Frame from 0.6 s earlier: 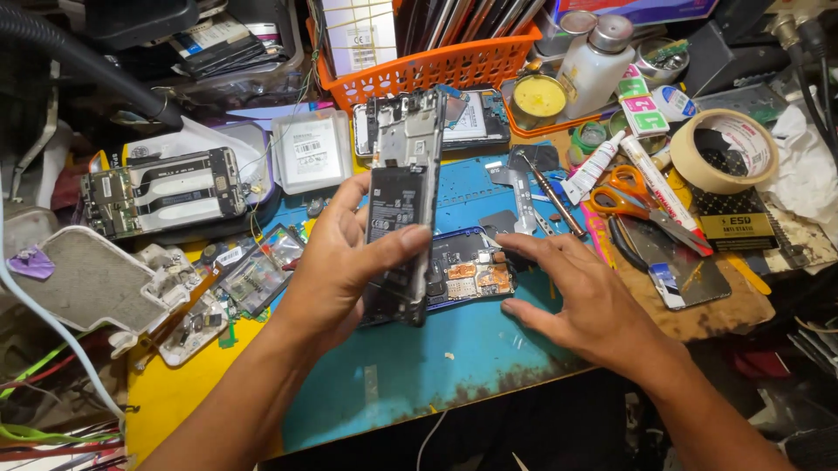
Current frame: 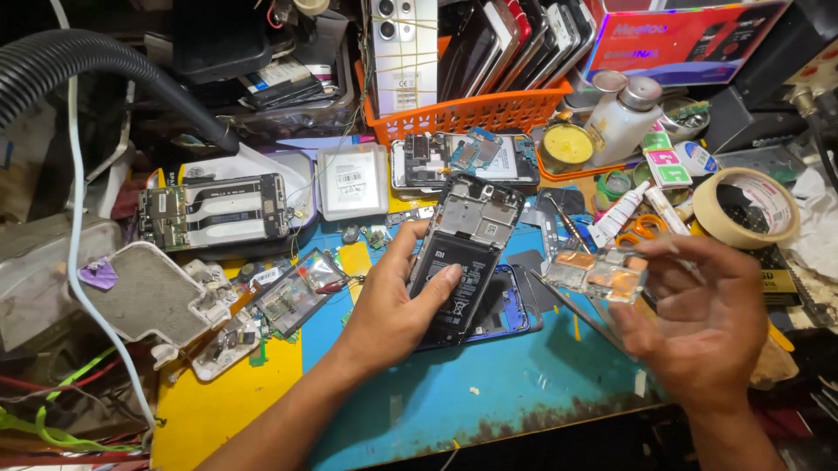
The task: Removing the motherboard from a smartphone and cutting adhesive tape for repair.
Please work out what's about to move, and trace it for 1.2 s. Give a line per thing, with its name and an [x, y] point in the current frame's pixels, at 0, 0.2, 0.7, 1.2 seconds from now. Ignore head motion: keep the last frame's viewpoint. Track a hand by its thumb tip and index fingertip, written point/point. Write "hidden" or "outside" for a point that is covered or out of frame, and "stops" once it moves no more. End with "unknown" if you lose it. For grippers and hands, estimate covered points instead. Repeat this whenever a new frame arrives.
opened smartphone frame with black battery: [461, 262] [473, 275] [463, 296] [451, 290]
phone motherboard with copper shielding: [596, 276] [603, 253] [560, 264] [537, 293]
left hand: [454, 270]/[451, 240] [463, 277]/[465, 261] [461, 269]/[458, 286] [444, 257]/[462, 270]
right hand: [613, 310]/[674, 246] [625, 284]/[708, 204] [585, 293]/[638, 196] [565, 324]/[595, 252]

